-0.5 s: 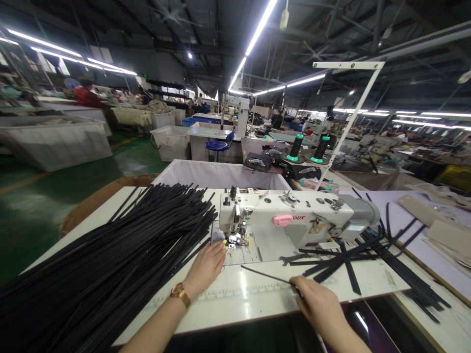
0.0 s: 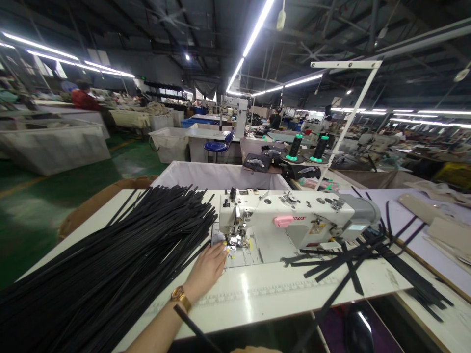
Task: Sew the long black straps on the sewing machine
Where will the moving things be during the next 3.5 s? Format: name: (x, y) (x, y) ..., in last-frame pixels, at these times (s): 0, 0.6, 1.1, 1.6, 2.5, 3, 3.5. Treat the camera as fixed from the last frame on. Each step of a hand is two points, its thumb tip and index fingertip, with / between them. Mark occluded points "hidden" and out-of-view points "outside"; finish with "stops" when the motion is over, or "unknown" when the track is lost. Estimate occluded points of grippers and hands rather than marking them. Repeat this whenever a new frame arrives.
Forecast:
long black strap: (264, 287) (236, 293) (229, 277) (229, 272) (230, 276) (231, 283) (231, 281)
small thread snips: hidden (247, 315) (241, 286) (240, 280) (243, 283) (241, 291) (240, 300)
left hand: (222, 260)/(230, 252) (219, 257)/(225, 247) (222, 260)/(229, 253) (223, 260)/(230, 251) (223, 260)/(229, 250) (223, 227)/(230, 225) (215, 231)/(213, 234)

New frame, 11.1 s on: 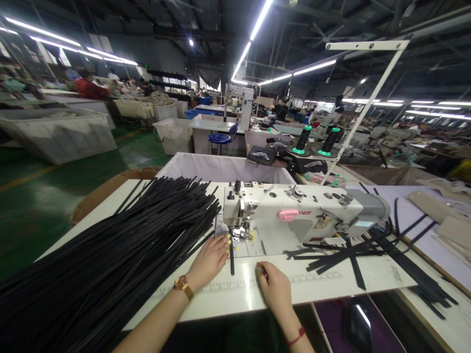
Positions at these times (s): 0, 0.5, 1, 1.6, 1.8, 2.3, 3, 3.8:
long black strap: (232, 258) (232, 239) (229, 231) (226, 223) (227, 225) (228, 228) (229, 233) (231, 239)
left hand: (226, 253)/(232, 243) (226, 253)/(232, 243) (226, 253)/(233, 242) (226, 225)/(229, 225) unknown

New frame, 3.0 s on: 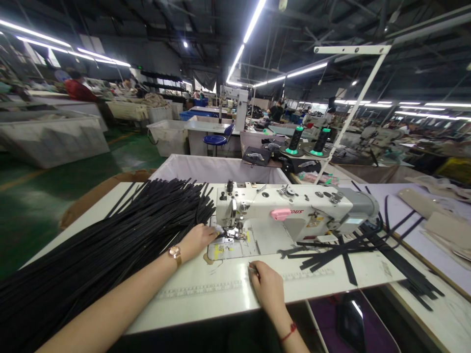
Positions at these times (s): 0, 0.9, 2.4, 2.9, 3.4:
long black strap: (223, 233) (225, 240) (230, 298) (230, 297) (229, 290)
small thread snips: (254, 270) (254, 269) hidden hidden (241, 324)
left hand: (213, 236)/(219, 236) (221, 249)/(223, 253) (221, 255)/(227, 245) stops

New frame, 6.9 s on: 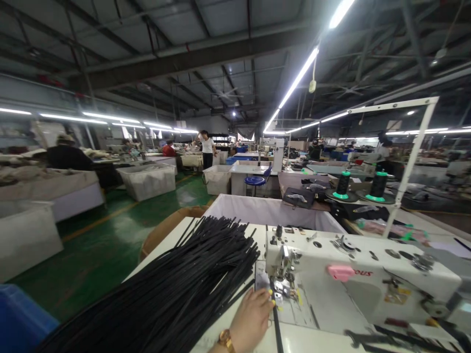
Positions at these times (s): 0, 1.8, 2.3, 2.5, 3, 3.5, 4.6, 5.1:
long black strap: (277, 330) outside outside outside (278, 347) (274, 315) hidden hidden

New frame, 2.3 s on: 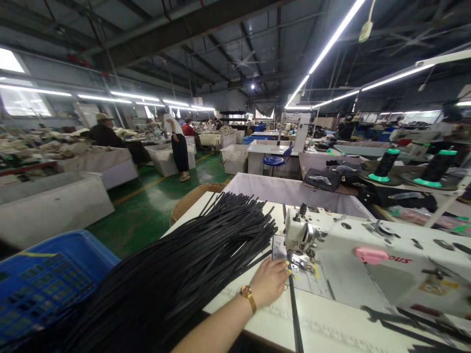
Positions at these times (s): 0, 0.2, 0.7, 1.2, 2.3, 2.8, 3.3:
long black strap: (295, 314) (295, 316) (294, 308) (292, 284) hidden hidden hidden

